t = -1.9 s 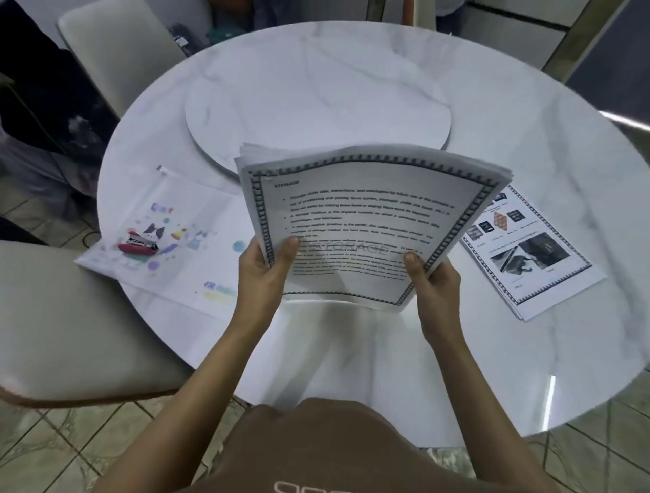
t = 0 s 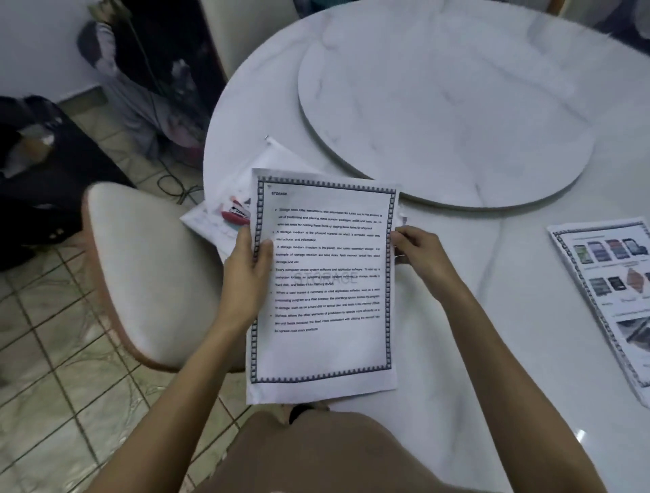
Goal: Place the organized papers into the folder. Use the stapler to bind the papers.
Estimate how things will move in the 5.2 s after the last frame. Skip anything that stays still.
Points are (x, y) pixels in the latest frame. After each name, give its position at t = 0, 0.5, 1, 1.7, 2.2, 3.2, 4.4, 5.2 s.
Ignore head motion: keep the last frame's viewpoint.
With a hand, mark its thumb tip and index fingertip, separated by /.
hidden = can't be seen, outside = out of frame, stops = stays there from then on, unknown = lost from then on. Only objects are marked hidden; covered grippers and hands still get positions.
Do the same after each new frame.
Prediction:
text document titled STORAGE: (323, 285) (174, 220) (158, 205) (347, 255) (435, 322) (472, 350) (464, 360) (459, 359)
small red stapler: (237, 212) hidden hidden (476, 234) (628, 261) (582, 235) (543, 250) (518, 242)
left hand: (269, 236)/(268, 221) (99, 184)/(98, 167) (88, 168)/(84, 156) (293, 193)/(296, 181) (405, 245)/(402, 246) (466, 292)/(473, 283) (456, 286)/(453, 279) (454, 283)/(450, 286)
right hand: (392, 235)/(383, 238) (272, 197)/(273, 203) (268, 208)/(272, 211) (487, 228)/(466, 228) (605, 256)/(603, 242) (546, 255)/(563, 218) (504, 271)/(517, 239) (488, 265)/(493, 241)

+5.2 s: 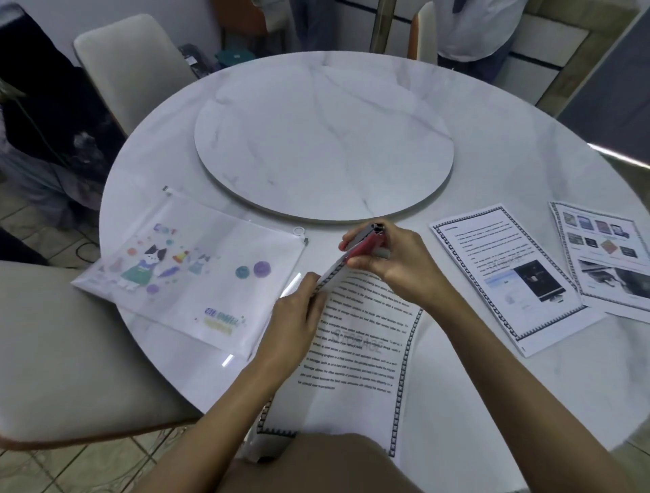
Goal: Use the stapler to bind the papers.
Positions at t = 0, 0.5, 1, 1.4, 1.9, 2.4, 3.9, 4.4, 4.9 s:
text document titled STORAGE: (345, 356) (367, 355) (362, 353) (365, 345) stops
small red stapler: (367, 241) (406, 273) (392, 308) (391, 281) (387, 248) stops
printed pages with memory card pictures: (605, 259) (605, 259) (605, 259) (605, 259) (605, 259) (605, 259) (492, 282) (486, 277) (526, 203)
printed pages with text and screenshots: (511, 276) (511, 276) (511, 276) (511, 276) (511, 276) (509, 274) (590, 288) (465, 241) (546, 170)
left hand: (329, 288)/(328, 291) (326, 298)/(324, 297) (342, 349)/(325, 306) (346, 341)/(327, 299) (348, 340)/(329, 300) (417, 305)/(407, 277) (494, 282)/(489, 286) (497, 287)/(489, 270) (567, 230)/(560, 216)
right hand: (344, 265)/(343, 244) (392, 285)/(395, 261) (401, 319)/(400, 298) (398, 288)/(398, 273) (394, 256)/(400, 232) (537, 269)/(540, 251) (523, 300)/(507, 280) (565, 255)/(553, 248) (646, 210)/outside

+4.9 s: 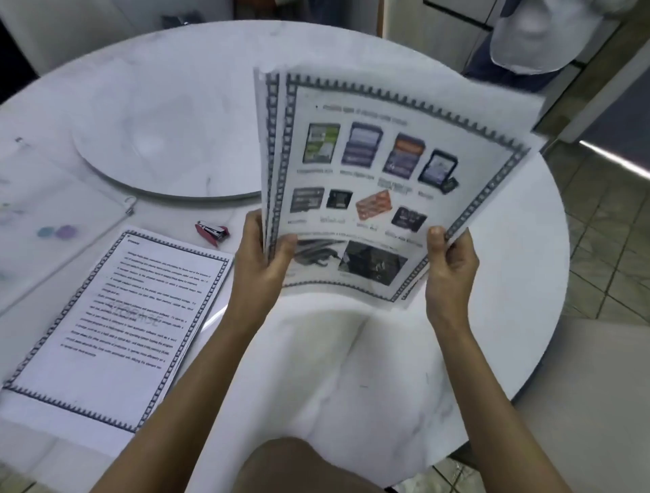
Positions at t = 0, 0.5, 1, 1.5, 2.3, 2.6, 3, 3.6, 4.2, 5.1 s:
small red stapler: (212, 234) (212, 234) (212, 234) (212, 234) (212, 234) (212, 234) (209, 230) (248, 189) (256, 230) (266, 251)
printed pages with memory card pictures: (366, 203) (359, 244) (352, 249) (332, 302) (222, 348) (159, 358) (148, 365) (190, 360) (253, 364) (270, 376)
left hand: (295, 232)/(286, 213) (299, 251)/(287, 230) (290, 272)/(287, 249) (263, 256)/(271, 256) (151, 302)/(156, 294) (73, 331)/(81, 328) (62, 341)/(70, 342) (115, 312)/(123, 305) (197, 309)/(203, 307) (216, 327)/(232, 303)
right hand: (431, 225)/(432, 220) (432, 243)/(428, 256) (422, 267)/(412, 267) (393, 289)/(384, 297) (297, 258)/(289, 264) (228, 228)/(231, 224) (202, 245)/(218, 226) (245, 189)/(245, 191) (236, 254)/(242, 226) (263, 266)/(262, 236)

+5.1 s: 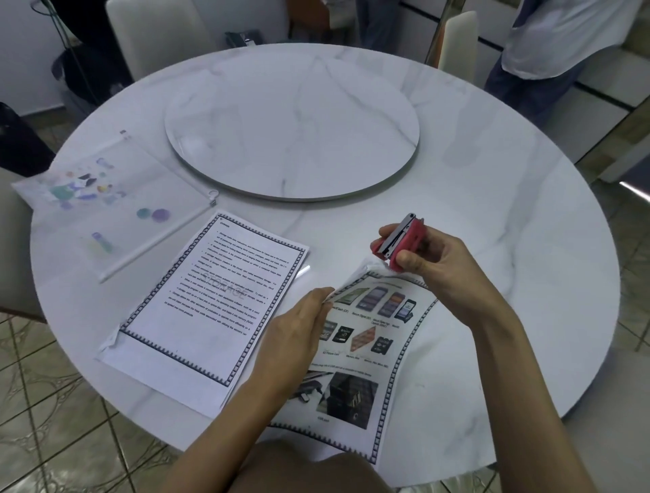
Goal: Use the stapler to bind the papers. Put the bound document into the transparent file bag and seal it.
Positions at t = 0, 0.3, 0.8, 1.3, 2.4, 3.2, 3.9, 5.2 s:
text document titled STORAGE: (215, 300) (215, 300) (215, 300) (215, 300) (215, 300) (215, 300) (215, 300) (227, 149)
small red stapler: (400, 242) (406, 246) (405, 251) (401, 255) (383, 262) (428, 296) (398, 312) (398, 312)
printed pages with memory card pictures: (350, 358) (351, 361) (355, 367) (363, 372) (350, 368) (333, 364) (224, 320) (191, 248)
left hand: (335, 302)/(336, 287) (337, 302)/(338, 288) (342, 301)/(339, 291) (350, 299)/(352, 292) (336, 298)/(335, 299) (297, 302)/(301, 302) (191, 257)/(196, 259) (153, 202)/(166, 192)
right hand: (397, 254)/(381, 231) (399, 257)/(385, 238) (397, 264)/(385, 243) (386, 257)/(382, 242) (358, 276)/(368, 259) (421, 308)/(430, 291) (275, 320)/(297, 304) (248, 245)/(256, 241)

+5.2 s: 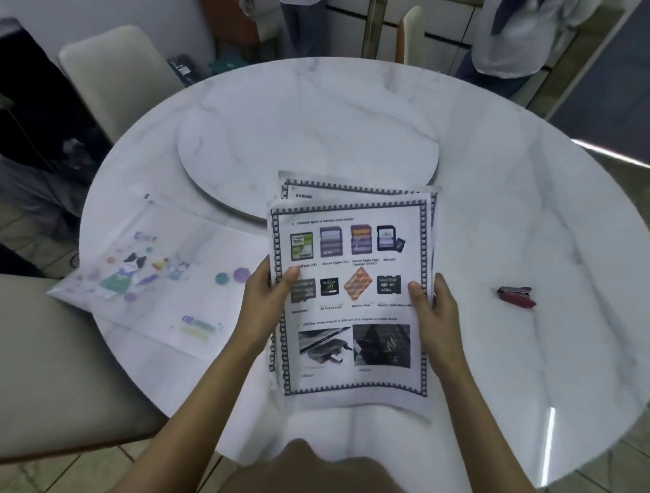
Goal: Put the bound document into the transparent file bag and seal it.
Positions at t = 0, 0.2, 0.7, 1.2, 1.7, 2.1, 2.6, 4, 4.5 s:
text document titled STORAGE: (355, 189) (381, 163) (337, 167) hidden hidden hidden hidden hidden hidden
transparent zip file bag with cartoon print: (168, 276) (168, 276) (168, 276) (168, 276) (176, 278) (204, 325) (201, 347) (206, 335) (232, 332)
printed pages with memory card pictures: (350, 300) (370, 272) (382, 269) (380, 261) (375, 291) (420, 294) (384, 295) (309, 301) (278, 312)
left hand: (297, 264)/(299, 250) (298, 249)/(296, 234) (316, 277)/(313, 261) (317, 282)/(313, 270) (249, 324)/(229, 299) (210, 418)/(218, 376) (302, 314)/(255, 281) (285, 325)/(279, 297) (309, 337)/(306, 314)
right hand: (410, 279)/(407, 272) (428, 267)/(431, 253) (408, 279)/(407, 265) (411, 280)/(412, 267) (425, 287)/(428, 282) (472, 289)/(479, 294) (444, 287)/(451, 289) (363, 291)/(363, 289) (337, 297)/(337, 296)

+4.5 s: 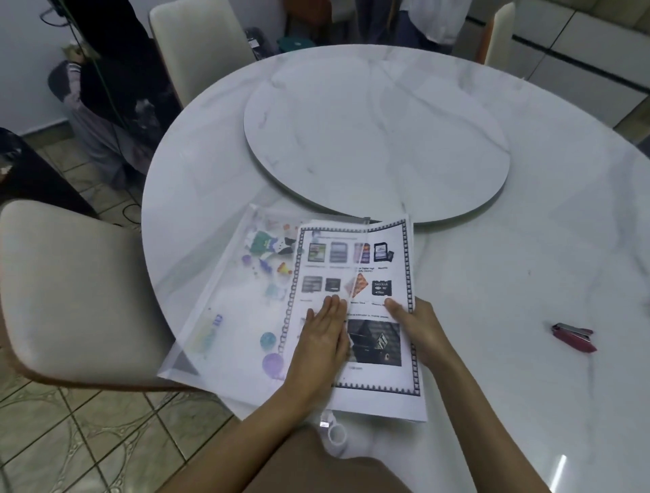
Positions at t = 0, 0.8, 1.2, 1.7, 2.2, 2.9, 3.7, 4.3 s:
transparent zip file bag with cartoon print: (269, 310) (278, 312) (288, 311) (295, 309) (292, 306) (291, 328) (315, 321) (315, 321)
printed pages with memory card pictures: (347, 308) (298, 299) (291, 301) (297, 312) stops
left hand: (347, 332)/(345, 309) (214, 304)/(215, 293) (235, 322)/(226, 303) (336, 420)/(346, 394) (331, 398)/(337, 398) (328, 433)/(332, 424) (344, 430)/(357, 423) (274, 357)/(269, 317)
right hand: (382, 298)/(379, 297) (355, 315)/(342, 308) (343, 318)/(328, 314) (383, 358)/(376, 358) (373, 395)/(371, 419) (378, 296)/(379, 311) (465, 276)/(459, 270) (569, 357)/(571, 344)

